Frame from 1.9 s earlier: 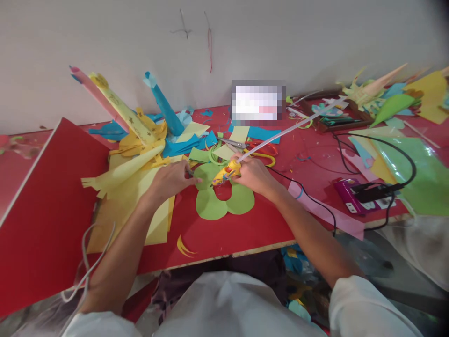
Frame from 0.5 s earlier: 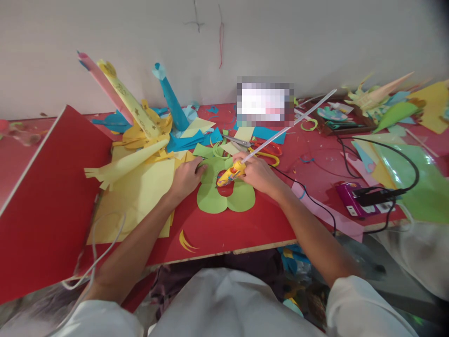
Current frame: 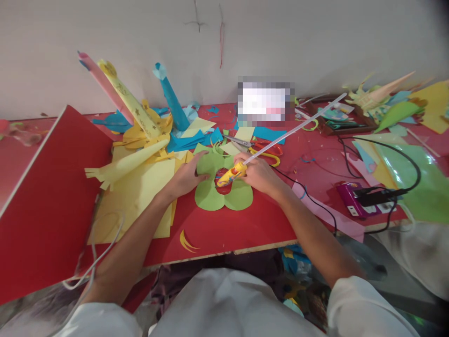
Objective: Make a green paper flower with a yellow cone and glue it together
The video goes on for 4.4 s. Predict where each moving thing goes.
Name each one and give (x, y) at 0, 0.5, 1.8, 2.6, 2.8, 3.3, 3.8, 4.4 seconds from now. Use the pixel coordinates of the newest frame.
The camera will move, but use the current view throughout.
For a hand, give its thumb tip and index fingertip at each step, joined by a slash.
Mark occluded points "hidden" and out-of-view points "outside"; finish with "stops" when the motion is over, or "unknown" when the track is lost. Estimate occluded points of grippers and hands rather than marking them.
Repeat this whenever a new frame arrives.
yellow hot glue gun with glue stick: (234, 172) (232, 172) (234, 171) (235, 175) (237, 176) (240, 173) (252, 163) (235, 174)
left hand: (209, 177)/(208, 153) (207, 175)/(208, 153) (207, 174)/(206, 151) (207, 174)/(206, 151) (207, 174)/(206, 151) (207, 174)/(207, 151) (206, 175)/(207, 151) (243, 146)/(250, 144)
right hand: (239, 172)/(234, 172) (236, 173)/(234, 170) (236, 171)/(237, 169) (243, 173)/(229, 169) (243, 171)/(230, 169) (243, 174)/(239, 171) (250, 167)/(250, 163) (236, 176)/(233, 169)

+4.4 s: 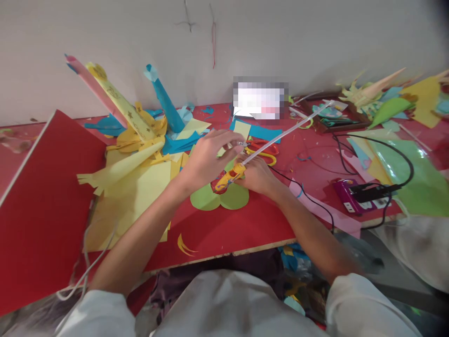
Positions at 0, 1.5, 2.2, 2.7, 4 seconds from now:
left hand: (239, 148)/(245, 145) (246, 155)/(249, 159) (248, 156)/(252, 150) (206, 188)/(198, 186) (200, 180)/(201, 172)
right hand: (233, 177)/(230, 170) (235, 174)/(230, 172) (241, 174)/(234, 176) (244, 175)/(234, 177) (233, 178)/(229, 179)

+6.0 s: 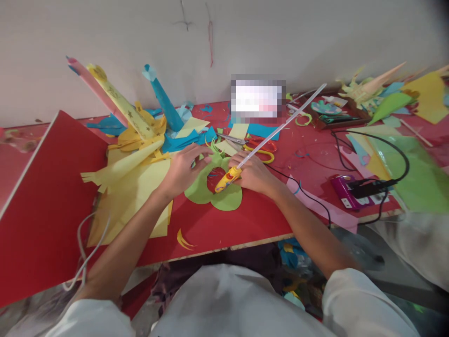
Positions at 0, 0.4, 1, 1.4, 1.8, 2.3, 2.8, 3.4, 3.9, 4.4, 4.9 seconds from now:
left hand: (211, 158)/(214, 156) (254, 152)/(254, 157) (247, 153)/(247, 158) (245, 155)/(247, 160) (247, 167)/(249, 166) (234, 179)/(253, 165) (232, 180)/(248, 168) (246, 168)/(243, 167) (240, 175)/(244, 170) (232, 181)/(245, 172) (234, 181)/(243, 172)

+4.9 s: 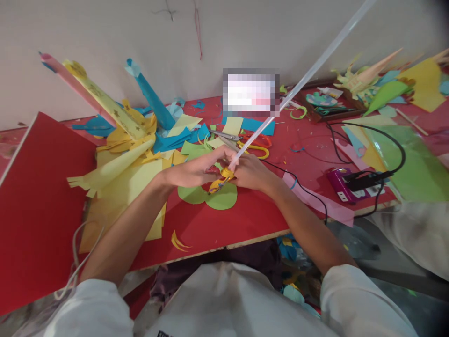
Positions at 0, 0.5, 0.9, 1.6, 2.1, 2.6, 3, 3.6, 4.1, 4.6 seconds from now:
yellow hot glue gun with glue stick: (222, 179) (223, 182) (224, 179) (225, 179) (229, 176) (233, 172) (237, 164) (232, 171) (237, 166) (240, 159)
left hand: (226, 180)/(235, 170) (233, 175)/(235, 170) (242, 164)/(235, 165) (237, 165)/(241, 161) (195, 173)/(192, 158) stops
right hand: (226, 177)/(225, 172) (226, 176)/(224, 171) (227, 175)/(226, 172) (227, 176)/(223, 170) (232, 174)/(231, 173) (237, 167)/(235, 171) (239, 164)/(236, 163) (234, 172)/(224, 167) (241, 164)/(233, 166) (239, 161)/(235, 158)

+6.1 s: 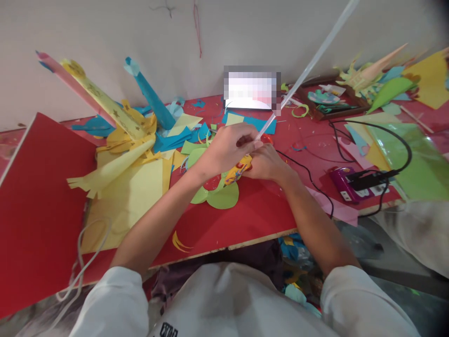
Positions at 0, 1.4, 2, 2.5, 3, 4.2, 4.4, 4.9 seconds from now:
yellow hot glue gun with glue stick: (239, 168) (238, 171) (238, 171) (239, 169) (243, 165) (240, 164) (241, 162) (243, 157)
left hand: (258, 142)/(254, 149) (238, 161)/(258, 160) (247, 161)/(257, 166) (248, 158)/(258, 164) (245, 158)/(259, 165) (221, 147)/(231, 139) (198, 165)/(189, 162) (192, 164)/(188, 167)
right hand: (237, 168)/(239, 162) (235, 172)/(237, 163) (236, 169)/(236, 161) (236, 163)/(235, 158) (241, 160)/(240, 160) (241, 162)/(237, 155) (242, 160)/(238, 155) (243, 157)/(240, 151)

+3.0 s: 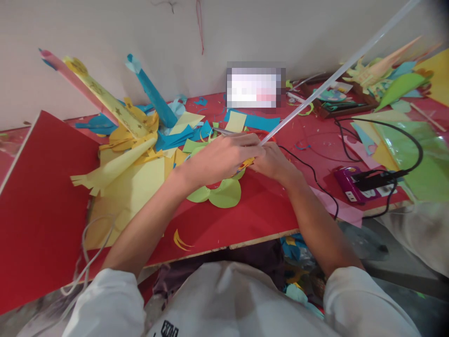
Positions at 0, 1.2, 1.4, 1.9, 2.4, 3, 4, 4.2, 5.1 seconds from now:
yellow hot glue gun with glue stick: (246, 164) (242, 162) (243, 160) (245, 155) (251, 146) (239, 161) (235, 165) (237, 163) (236, 156)
green paper flower: (215, 186) (215, 186) (215, 186) (209, 177) (198, 173) (194, 178) (193, 181) (193, 180) (190, 185)
left hand: (247, 157)/(262, 163) (222, 145)/(233, 137) (200, 163)/(191, 160) (193, 162)/(190, 165) (186, 156)/(185, 160) (189, 157)/(189, 161) (189, 157)/(189, 161) stops
right hand: (243, 159)/(242, 158) (243, 161)/(239, 153) (244, 159)/(240, 153) (245, 155)/(242, 149) (248, 148)/(249, 141) (238, 160)/(229, 149) (235, 158)/(226, 159) (237, 157)/(227, 156) (232, 166)/(236, 163)

